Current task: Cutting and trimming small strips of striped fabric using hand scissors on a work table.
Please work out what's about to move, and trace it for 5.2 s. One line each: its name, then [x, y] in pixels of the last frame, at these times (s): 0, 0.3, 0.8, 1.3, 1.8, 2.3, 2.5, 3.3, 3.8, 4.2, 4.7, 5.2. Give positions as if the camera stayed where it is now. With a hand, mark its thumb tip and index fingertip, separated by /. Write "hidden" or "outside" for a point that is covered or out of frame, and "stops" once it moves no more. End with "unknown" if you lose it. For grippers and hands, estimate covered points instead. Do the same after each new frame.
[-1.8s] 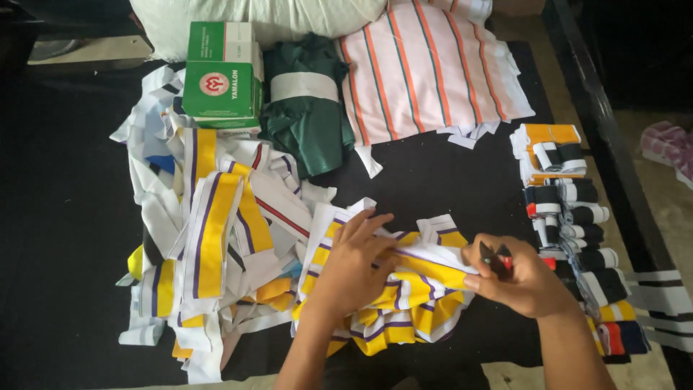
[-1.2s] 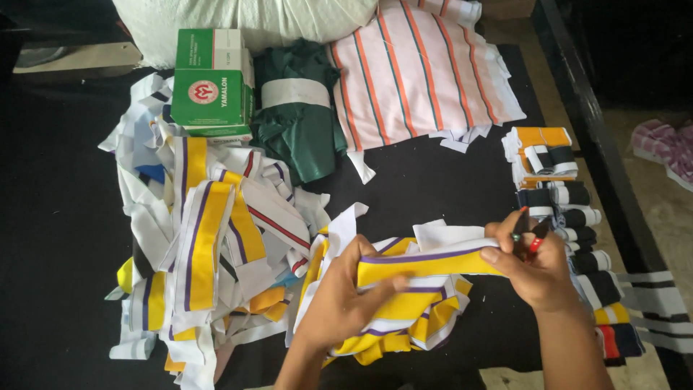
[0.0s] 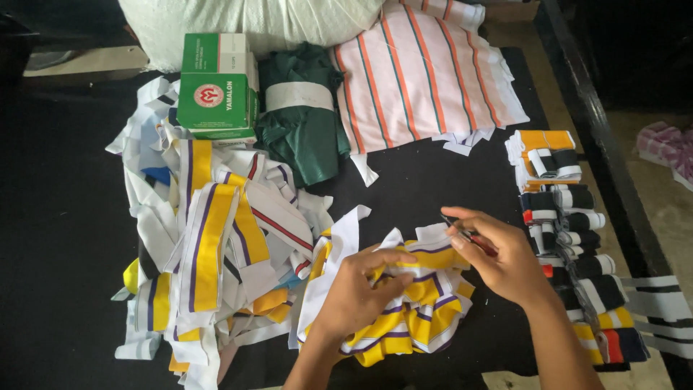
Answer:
red and black thread snips: [468, 234] [458, 266] [451, 271] [450, 269] [448, 270] [450, 267] [447, 270] stops
left hand: [412, 275]/[418, 259] [405, 272]/[419, 264] [413, 272]/[416, 253] [415, 274]/[420, 254] [420, 280]/[425, 257] [419, 278]/[424, 254] [421, 279]/[426, 256] [423, 281]/[429, 258] stops
right hand: [455, 242]/[446, 236] [446, 281]/[433, 274] [447, 281]/[431, 273] [445, 276]/[435, 279] [443, 277]/[432, 268] [444, 276]/[433, 260] [442, 277]/[431, 264] [441, 278]/[428, 273] [441, 279]/[429, 273] [437, 279]/[444, 293] [438, 279]/[428, 280] [441, 280]/[431, 285]

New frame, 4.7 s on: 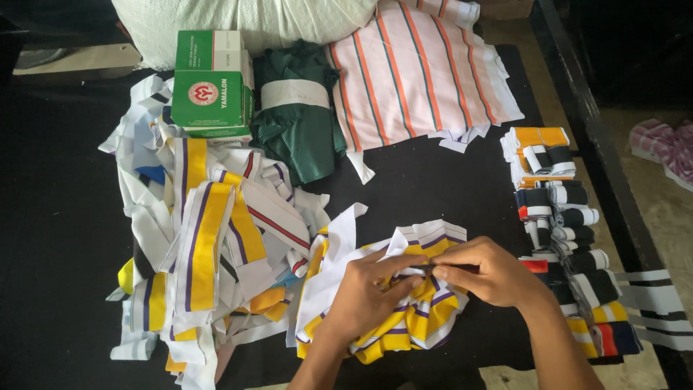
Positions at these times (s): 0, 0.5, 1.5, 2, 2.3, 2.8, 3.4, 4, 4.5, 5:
right hand: [435, 275]/[425, 276] [438, 276]/[428, 282] [440, 275]/[425, 272] [436, 279]/[427, 281] [440, 277]/[424, 266] [433, 279]/[426, 286] [430, 279]/[432, 290] [427, 279]/[433, 293] [431, 279]/[434, 293] [431, 278]/[422, 279]

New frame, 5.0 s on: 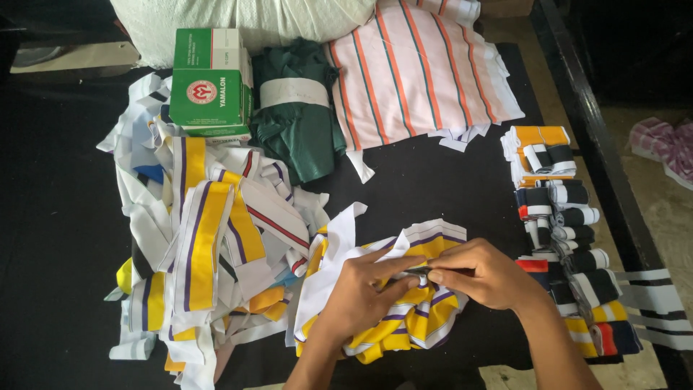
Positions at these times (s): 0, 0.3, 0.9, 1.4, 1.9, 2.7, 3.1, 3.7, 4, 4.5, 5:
red and black thread snips: [437, 271] [433, 274] [433, 274] [445, 273] [449, 244] [473, 237] [445, 264] [437, 268] stops
left hand: [417, 281]/[425, 255] [418, 285]/[427, 257] [420, 286]/[428, 257] [418, 285]/[424, 252] [407, 277]/[412, 229] [405, 276]/[420, 272] [406, 267]/[406, 245] [411, 274]/[414, 250] [413, 275]/[415, 252] [410, 272]/[414, 249] [414, 276]/[419, 252]
right hand: [431, 278]/[421, 279] [425, 279]/[439, 294] [425, 280]/[445, 294] [441, 282]/[424, 273] [429, 265]/[414, 237] [449, 237]/[441, 224] [438, 274]/[430, 280] [431, 277]/[418, 268] [430, 274]/[419, 273] [432, 275]/[420, 267] [430, 277]/[418, 273]

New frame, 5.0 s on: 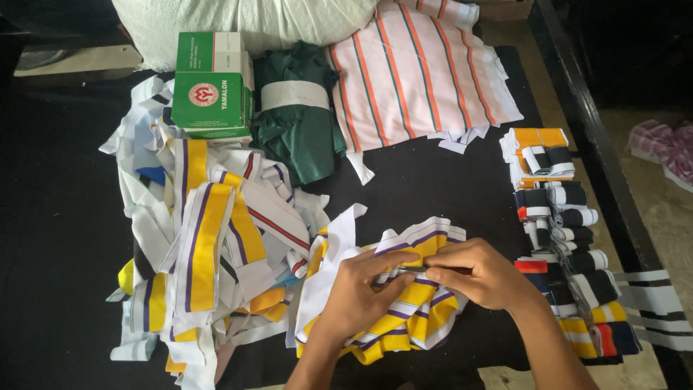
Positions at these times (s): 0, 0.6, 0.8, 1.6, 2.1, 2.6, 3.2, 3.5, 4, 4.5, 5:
left hand: [414, 277]/[418, 253] [415, 280]/[420, 254] [414, 280]/[420, 253] [415, 280]/[419, 251] [405, 275]/[410, 257] [410, 278]/[417, 259] [414, 282]/[422, 260] [411, 280]/[418, 259] [412, 284]/[421, 258] [407, 278]/[415, 251] [387, 261]/[392, 239]
right hand: [429, 277]/[418, 274] [427, 280]/[418, 281] [428, 279]/[417, 277] [429, 279]/[416, 271] [432, 278]/[418, 269] [429, 281]/[415, 272] [427, 280]/[412, 271] [428, 280]/[413, 269] [424, 282]/[420, 288] [431, 278]/[416, 275] [440, 279]/[422, 272]

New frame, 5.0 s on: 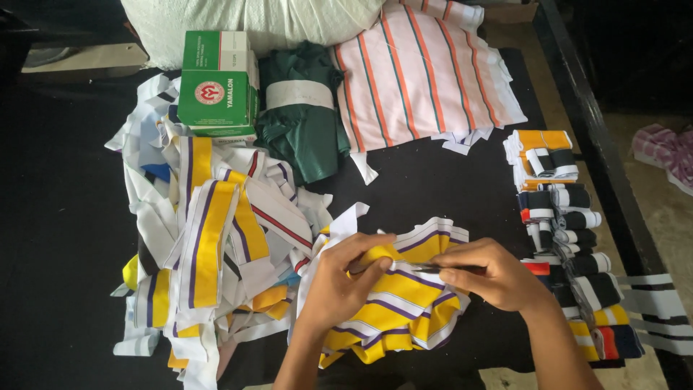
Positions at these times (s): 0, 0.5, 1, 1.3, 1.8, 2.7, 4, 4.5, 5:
red and black thread snips: [447, 269] [436, 256] [442, 266] [447, 257] [449, 242] [457, 259] [434, 268] [435, 267] [439, 264]
left hand: [390, 260]/[395, 238] [413, 279]/[423, 259] [378, 277]/[376, 267] [391, 267]/[385, 259] [382, 263]/[379, 257] [400, 267]/[412, 257] [404, 273]/[410, 254] [403, 270]/[410, 250] [397, 271]/[409, 250]
right hand: [443, 278]/[425, 271] [416, 283]/[401, 238] [424, 284]/[421, 275] [426, 277]/[421, 266] [428, 256]/[428, 251] [435, 267]/[417, 254] [426, 278]/[415, 268] [430, 279]/[421, 278] [433, 278]/[420, 267]

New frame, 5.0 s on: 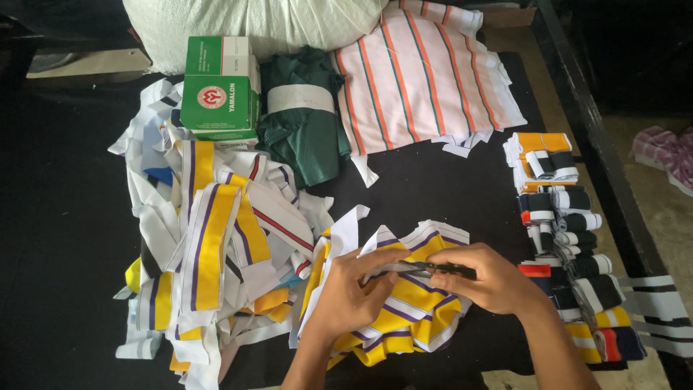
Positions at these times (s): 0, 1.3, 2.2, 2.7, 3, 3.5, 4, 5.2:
red and black thread snips: [439, 268] [434, 279] [435, 280] [433, 282] [435, 281] [461, 257] [446, 262] [433, 268]
left hand: [397, 275]/[409, 253] [405, 287]/[419, 264] [411, 290]/[422, 261] [412, 292]/[424, 262] [410, 292]/[421, 260] [399, 286]/[399, 229] [388, 276]/[396, 254] [393, 266]/[392, 253]
right hand: [433, 281]/[420, 270] [428, 286]/[419, 288] [428, 287]/[427, 295] [426, 291]/[426, 299] [428, 288]/[420, 292] [466, 264]/[437, 262] [448, 275]/[431, 275] [431, 279]/[414, 260]

